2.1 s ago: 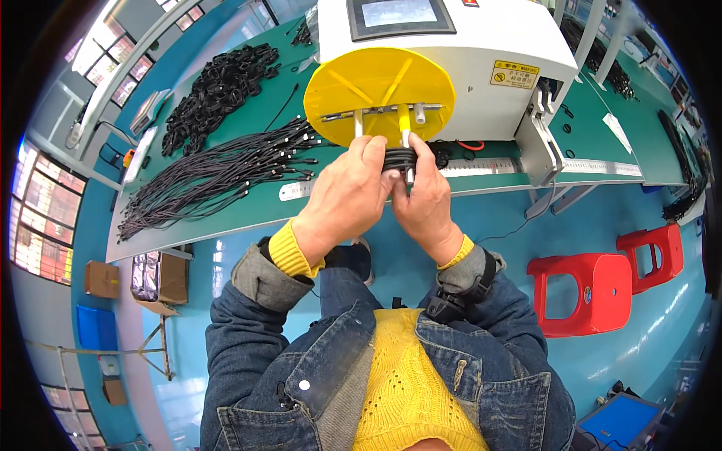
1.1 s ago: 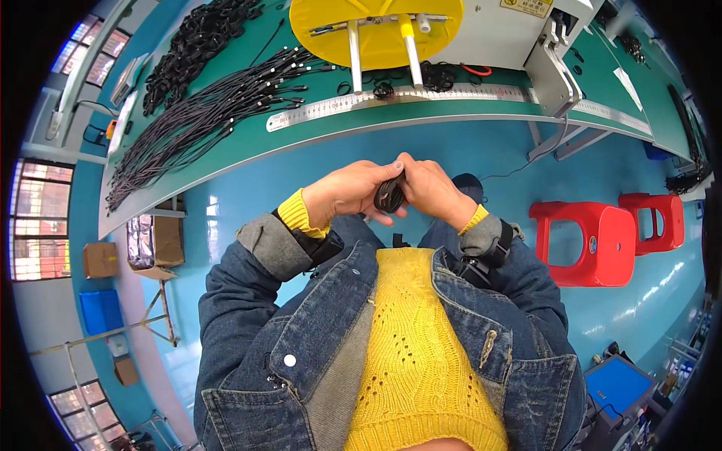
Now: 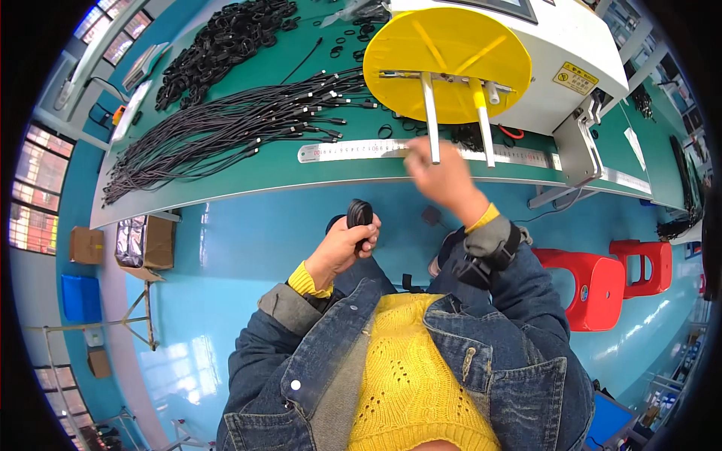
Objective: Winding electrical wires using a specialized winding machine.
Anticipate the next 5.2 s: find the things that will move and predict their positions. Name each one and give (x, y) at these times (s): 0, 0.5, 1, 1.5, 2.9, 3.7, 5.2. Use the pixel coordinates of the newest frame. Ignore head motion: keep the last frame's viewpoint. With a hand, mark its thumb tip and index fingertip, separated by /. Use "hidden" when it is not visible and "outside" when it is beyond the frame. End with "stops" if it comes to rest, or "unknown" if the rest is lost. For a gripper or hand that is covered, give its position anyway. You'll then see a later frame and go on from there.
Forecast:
black cable: (359, 221) (382, 220) (368, 181) (385, 209) hidden hidden hidden
black cable: hidden hidden hidden hidden hidden (302, 193) (377, 102)
small black elastic band: hidden hidden (404, 173) (398, 242) hidden hidden hidden
left hand: (377, 228)/(377, 231) (402, 233)/(397, 236) (392, 190)/(389, 191) (400, 223)/(396, 225) (214, 127)/(210, 125) (394, 207)/(400, 201) (400, 95)/(398, 94)
right hand: (408, 166)/(408, 159) (413, 127)/(422, 131) (417, 168)/(410, 173) (412, 244)/(402, 244) (399, 251)/(400, 247) (459, 211)/(463, 190) (469, 184)/(474, 189)

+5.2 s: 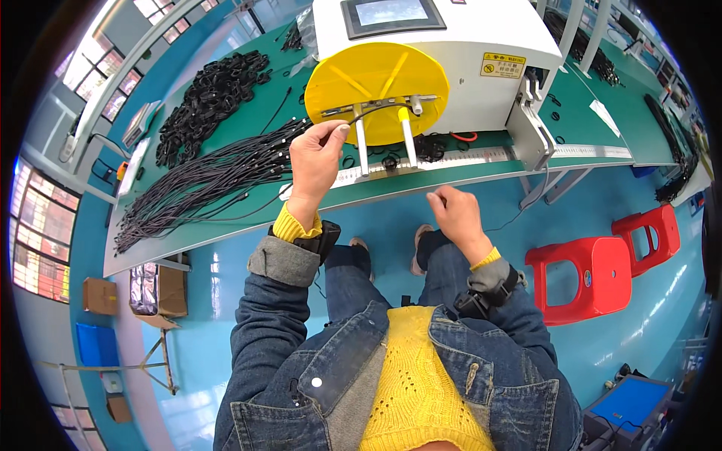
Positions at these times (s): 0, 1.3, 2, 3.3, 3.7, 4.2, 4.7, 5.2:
black cable: (327, 138) (388, 136) (385, 147) (383, 249) (383, 261) (388, 257) (380, 257) (365, 228)
left hand: (344, 128)/(344, 127) (392, 160)/(386, 127) (387, 156)/(366, 118) (392, 222)/(401, 251) (403, 244)/(397, 266) (404, 256)/(402, 274) (390, 266)/(390, 274) (379, 234)/(382, 232)
right hand: (430, 193)/(437, 196) (407, 167)/(415, 165) (397, 165)/(411, 115) (391, 231)/(397, 223) (394, 244)/(399, 233) (396, 252)/(392, 246) (385, 252)/(379, 240) (403, 156)/(402, 151)

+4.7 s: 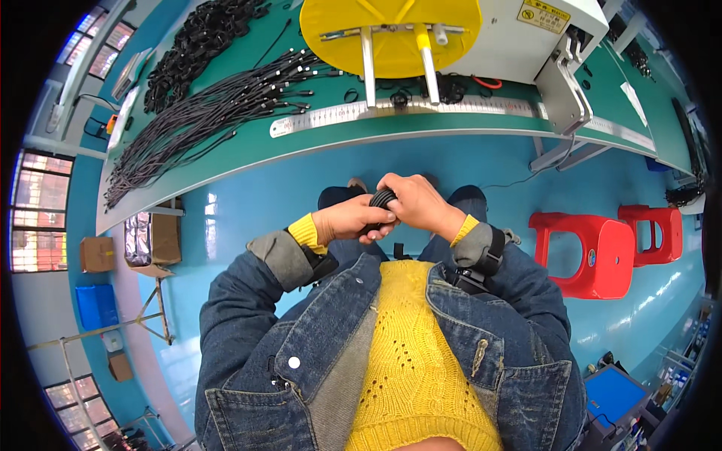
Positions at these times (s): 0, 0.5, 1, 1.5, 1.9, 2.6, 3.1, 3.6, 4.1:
black cable: (381, 205) (369, 172) (372, 153) (378, 178) (394, 189) (378, 230) (276, 134) (210, 74) (210, 74)
black cable: hidden hidden hidden hidden hidden hidden (194, 155) (191, 164) (241, 165)
small black elastic band: hidden (410, 98) (395, 161) (413, 171) (391, 196) hidden hidden hidden hidden
left hand: (392, 215)/(392, 225) (382, 178)/(386, 176) (389, 155)/(393, 152) (397, 187)/(397, 184) (406, 211)/(402, 203) (390, 243)/(381, 247) (212, 146)/(210, 138) (198, 164)/(199, 163) (331, 170)/(330, 161)
right hand: (388, 199)/(381, 185) (416, 94)/(415, 88) (397, 152)/(390, 160) (413, 188)/(407, 185) (398, 202)/(393, 172) (377, 212)/(391, 212) (404, 221)/(406, 222) (407, 216)/(406, 212) (436, 166)/(429, 138)

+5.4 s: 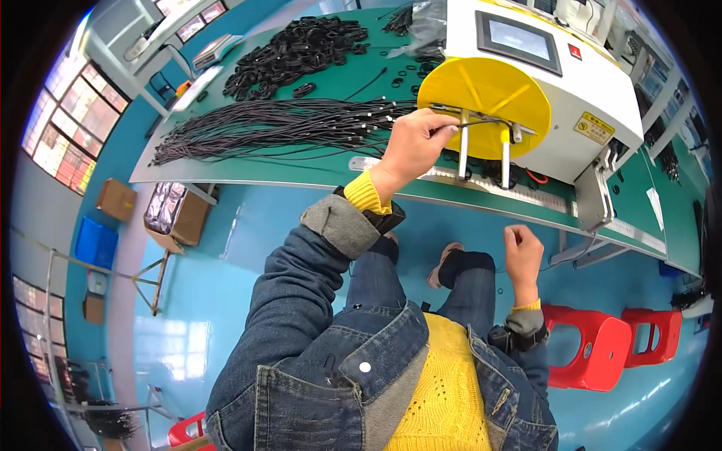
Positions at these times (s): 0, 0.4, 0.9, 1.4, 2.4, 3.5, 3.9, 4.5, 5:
black cable: (434, 131) (447, 128) (478, 144) (486, 151) (493, 167) (415, 259) (383, 250) (360, 228) (390, 218)
left hand: (451, 129)/(452, 120) (439, 137)/(441, 124) (444, 164)/(450, 142) (480, 166)/(478, 133) (483, 185)/(474, 175) (434, 251)/(422, 271) (394, 254)/(394, 266) (375, 238)/(377, 236) (404, 226)/(408, 221)
right hand: (508, 226)/(509, 228) (492, 237)/(493, 239) (489, 235)/(491, 237) (474, 177)/(493, 167) (490, 173)/(505, 162) (425, 245)/(428, 238) (389, 241)/(384, 241) (429, 187)/(428, 179) (451, 164)/(454, 166)

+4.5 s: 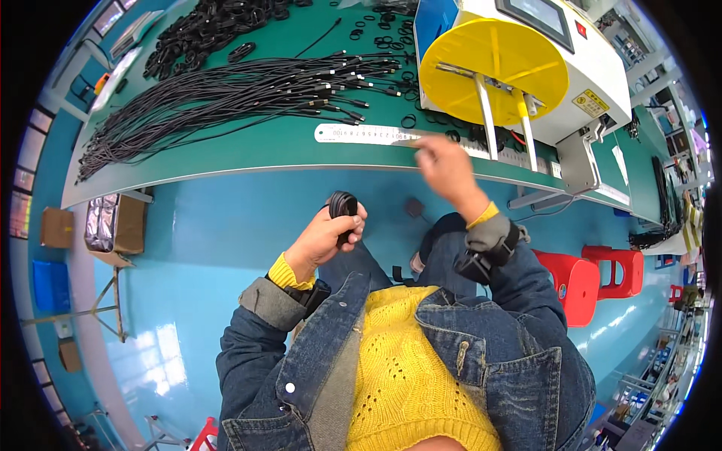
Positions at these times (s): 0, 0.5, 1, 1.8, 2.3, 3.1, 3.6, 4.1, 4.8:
black cable: (342, 212) (377, 197) (394, 148) (397, 143) (399, 174) (403, 187) (419, 209) (415, 212) (403, 227)
small black elastic band: hidden hidden (444, 129) (423, 152) (430, 184) (406, 185) hidden hidden hidden
left hand: (362, 222)/(363, 219) (396, 206)/(399, 199) (413, 160)/(414, 155) (423, 152)/(420, 147) (419, 185)/(415, 177) (425, 214)/(431, 184) (409, 187)/(437, 200) (415, 181)/(436, 209) (424, 214)/(410, 246)
right hand: (418, 157)/(415, 148) (436, 128)/(437, 130) (445, 133)/(446, 127) (433, 149)/(424, 150) (434, 194)/(421, 183) (442, 196)/(432, 192) (419, 176)/(425, 184) (425, 200)/(429, 188) (414, 213)/(420, 211)

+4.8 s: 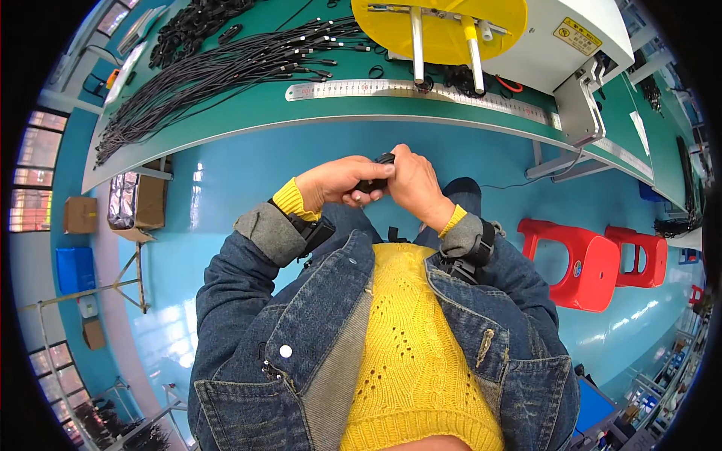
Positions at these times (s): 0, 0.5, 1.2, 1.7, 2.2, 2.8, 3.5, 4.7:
black cable: (376, 176) (364, 175) (357, 173) (371, 170) (370, 168) (366, 176) (346, 176) (281, 170)
left hand: (390, 159)/(381, 194) (382, 164)/(378, 192) (358, 137)/(374, 175) (376, 146)/(383, 170) (381, 158)/(379, 176) (385, 192)/(380, 179) (359, 184)/(360, 179) (306, 179)/(302, 168)
right hand: (391, 163)/(398, 161) (363, 148)/(376, 174) (372, 168)/(380, 164) (385, 158)/(390, 154) (382, 155)/(391, 152) (364, 156)/(377, 166) (334, 153)/(359, 161) (265, 170)/(284, 162)

